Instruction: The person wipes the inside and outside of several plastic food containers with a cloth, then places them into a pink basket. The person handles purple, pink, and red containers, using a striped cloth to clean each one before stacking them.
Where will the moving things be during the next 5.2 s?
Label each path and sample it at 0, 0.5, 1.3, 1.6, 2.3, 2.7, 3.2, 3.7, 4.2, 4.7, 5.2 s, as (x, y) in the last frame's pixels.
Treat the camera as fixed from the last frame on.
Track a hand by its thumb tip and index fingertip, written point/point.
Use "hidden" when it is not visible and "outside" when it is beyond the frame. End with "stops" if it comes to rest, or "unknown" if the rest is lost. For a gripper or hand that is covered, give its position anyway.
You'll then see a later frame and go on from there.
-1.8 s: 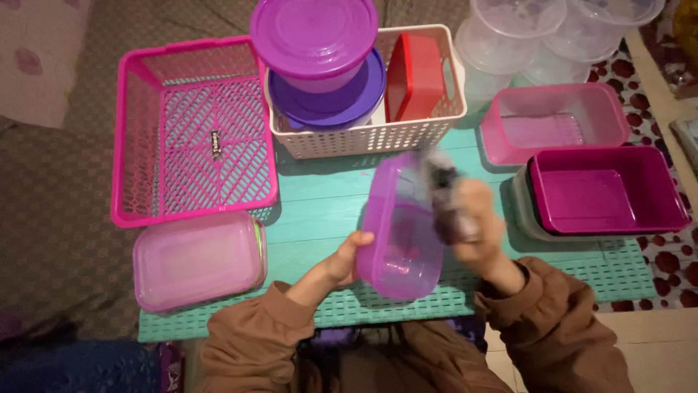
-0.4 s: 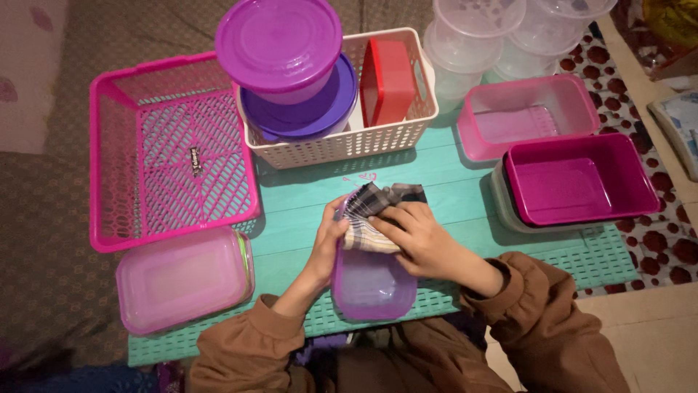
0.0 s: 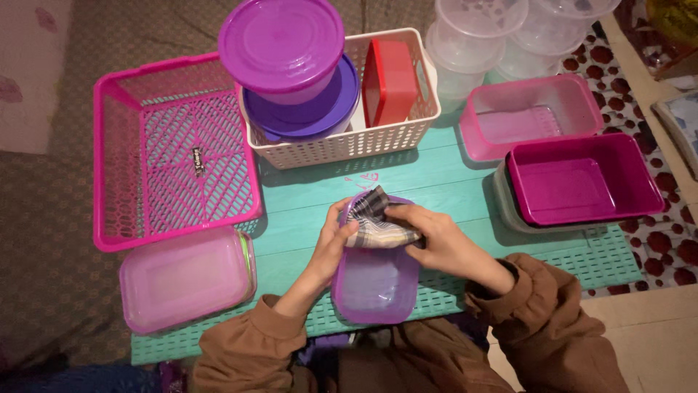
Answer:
purple divided food container: (376, 259) (376, 263) (379, 263) (381, 265) (384, 266) (389, 269) (384, 271) (384, 273) (382, 272) (395, 275) (385, 274)
striped cloth: (376, 221) (374, 221) (376, 205) (377, 207) (386, 209) (387, 214) (385, 214) (383, 221) (384, 221) (384, 231) (384, 227)
left hand: (355, 223)/(354, 199) (350, 216)/(358, 204) (353, 214)/(363, 197) (353, 216)/(365, 201) (372, 233)/(367, 203) (373, 241)/(370, 205) (368, 238)/(371, 205) (368, 244)/(373, 211) (377, 240)/(371, 200) (374, 266)/(379, 208) (366, 261)/(373, 205)
right hand: (409, 249)/(388, 211) (416, 255)/(384, 233) (398, 236)/(380, 217) (395, 244)/(378, 225) (383, 257)/(375, 229) (395, 259)/(378, 231) (389, 251)/(377, 236) (401, 252)/(385, 241) (392, 250)/(373, 223) (404, 248)/(376, 236) (405, 251)/(373, 231)

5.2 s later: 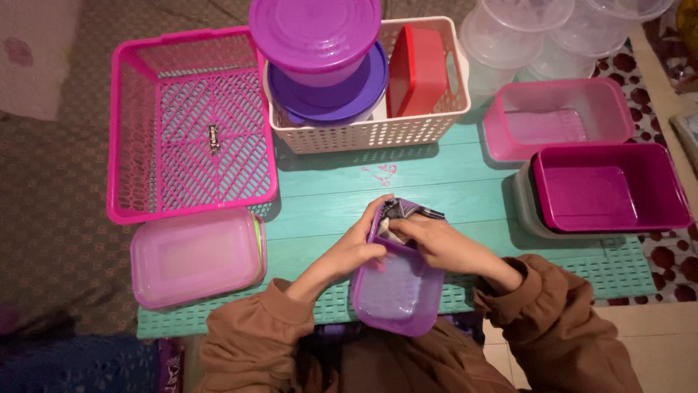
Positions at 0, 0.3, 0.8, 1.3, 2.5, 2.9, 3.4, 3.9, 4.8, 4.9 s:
purple divided food container: (399, 267) (404, 270) (384, 273) (386, 269) (392, 256) (385, 245) (383, 243) (387, 249) (383, 241) (384, 243)
striped cloth: (400, 219) (398, 220) (397, 227) (431, 238) (404, 200) (396, 192) (404, 198) stops
left hand: (381, 252)/(390, 195) (384, 254)/(394, 201) (375, 248)/(392, 202) (376, 242)/(388, 198) (371, 243)/(373, 185) (364, 236)/(361, 179) (360, 230)/(360, 178) (373, 220)/(366, 185) (361, 212)/(356, 178) (365, 213)/(356, 179)
right hand: (420, 245)/(388, 223) (422, 248)/(390, 233) (415, 259)/(398, 243) (454, 222)/(437, 219) (418, 229)/(404, 211) (415, 223)/(407, 212) (433, 214)/(444, 166) (433, 191)/(440, 162) (400, 264)/(387, 223) (410, 250)/(385, 213)

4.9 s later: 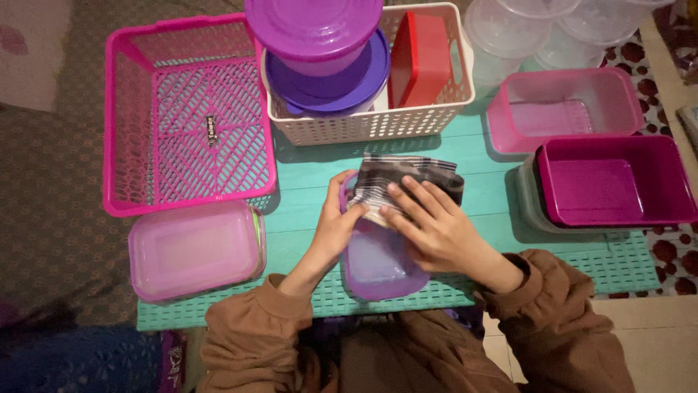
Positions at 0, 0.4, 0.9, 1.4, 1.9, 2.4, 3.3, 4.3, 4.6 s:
purple divided food container: (384, 235) (382, 233) (380, 243) (382, 250) (407, 257) (407, 258) (410, 199) (414, 181) (406, 179)
striped cloth: (404, 187) (404, 192) (402, 201) (407, 212) (412, 199) (403, 212) (460, 157) (404, 223) (405, 225)
left hand: (365, 205)/(356, 170) (364, 193)/(362, 167) (370, 199)/(370, 175) (372, 205)/(375, 184) (353, 195)/(391, 193) (370, 222)/(380, 195) (395, 241)/(363, 172) (404, 244)/(377, 174) (387, 237)/(369, 170)
right hand: (411, 242)/(385, 204) (412, 232)/(387, 203) (406, 248)/(384, 213) (410, 250)/(405, 233) (426, 234)/(409, 221) (410, 238)/(402, 228) (475, 190)/(478, 168) (418, 244)/(389, 208) (426, 242)/(395, 224)

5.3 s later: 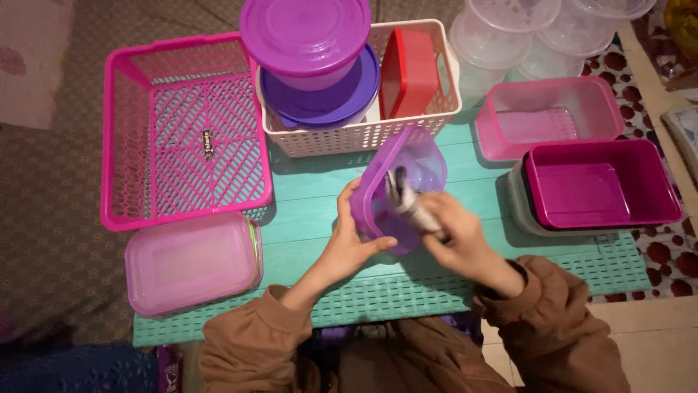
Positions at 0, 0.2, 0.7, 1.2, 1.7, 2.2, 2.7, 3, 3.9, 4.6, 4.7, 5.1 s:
purple divided food container: (400, 190) (401, 188) (404, 187) (405, 188) (404, 186) (400, 184) (399, 186) (404, 189) (408, 198) (407, 203) (409, 203) (400, 203)
striped cloth: (412, 205) (404, 211) (412, 211) (424, 219) (404, 223) (398, 223) (411, 218) (408, 223) (392, 234) (397, 241) (406, 249) (467, 177)
left hand: (395, 242)/(360, 180) (398, 245)/(361, 181) (398, 248)/(365, 183) (396, 245)/(365, 182) (400, 247)/(368, 182) (396, 244)/(366, 182) (393, 245)/(361, 181) (397, 245)/(370, 188) (379, 225)/(366, 187) (372, 225)/(366, 187) (370, 220)/(367, 189) (355, 212)/(355, 186)
right hand: (428, 231)/(419, 200) (403, 246)/(392, 209) (399, 247)/(382, 211) (407, 251)/(385, 218) (410, 241)/(386, 226) (409, 249)/(383, 225) (404, 253)/(384, 232) (409, 250)/(383, 231) (414, 258)/(382, 236) (419, 252)/(394, 248) (431, 250)/(406, 247) (485, 208)/(484, 194)

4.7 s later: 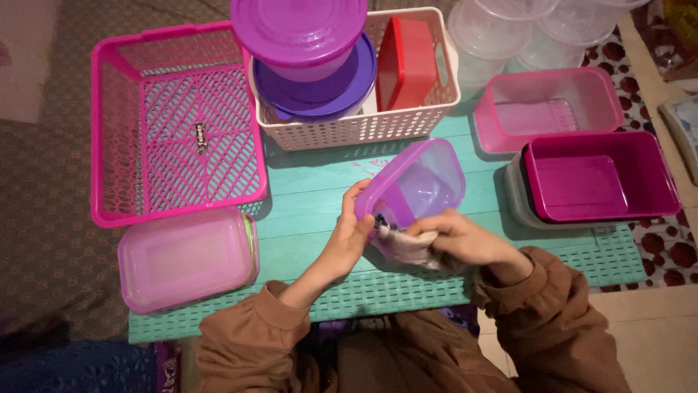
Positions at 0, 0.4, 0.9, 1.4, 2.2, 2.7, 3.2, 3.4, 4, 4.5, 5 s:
purple divided food container: (410, 198) (401, 198) (408, 202) (414, 207) (413, 207) (401, 195) stops
striped cloth: (407, 243) (470, 171) (416, 195) (428, 204) (423, 206) (411, 212) (402, 219) (402, 218) (404, 217) (392, 216) (394, 209)
left hand: (371, 214)/(367, 183) (356, 207)/(356, 180) (374, 219)/(365, 184) (386, 231)/(372, 187) (382, 227)/(371, 188) (365, 211)/(357, 180) (363, 209)/(354, 178) (364, 208)/(356, 178) (365, 209)/(356, 178) (360, 206)/(351, 177) (364, 211)/(357, 181)
right hand: (432, 245)/(407, 242) (488, 202)/(487, 188) (403, 236)/(382, 211) (396, 233)/(388, 216) (399, 235)/(384, 221) (406, 258)/(385, 230) (404, 230)/(420, 188) (405, 230)/(424, 198) (414, 210)/(422, 178) (406, 257)/(397, 231) (420, 233)/(409, 214)

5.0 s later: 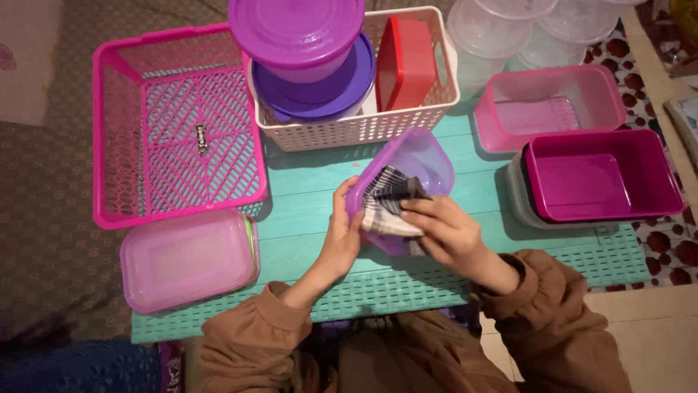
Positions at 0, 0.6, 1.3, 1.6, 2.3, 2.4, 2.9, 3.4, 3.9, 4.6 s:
purple divided food container: (399, 191) (409, 194) (405, 190) (405, 192) (410, 197) (409, 197) (396, 213) (381, 200) (389, 195) (400, 182)
striped cloth: (393, 206) (399, 209) (403, 229) (416, 250) (406, 242) (405, 243) (458, 266) (475, 210) (408, 187) (359, 213)
left hand: (363, 208)/(356, 178) (380, 224)/(368, 185) (381, 223)/(366, 181) (381, 226)/(366, 181) (386, 228)/(371, 185) (384, 226)/(370, 184) (342, 217)/(346, 174) (283, 180)/(319, 180) (327, 189)/(352, 187) (352, 210)/(367, 200)
right hand: (419, 230)/(408, 211) (393, 238)/(382, 209) (417, 251)/(403, 239) (418, 243)/(392, 241) (420, 259)/(404, 252) (413, 264)/(400, 253) (429, 269)/(421, 264) (463, 196)/(448, 189) (415, 227)/(410, 196) (372, 246)/(359, 213)

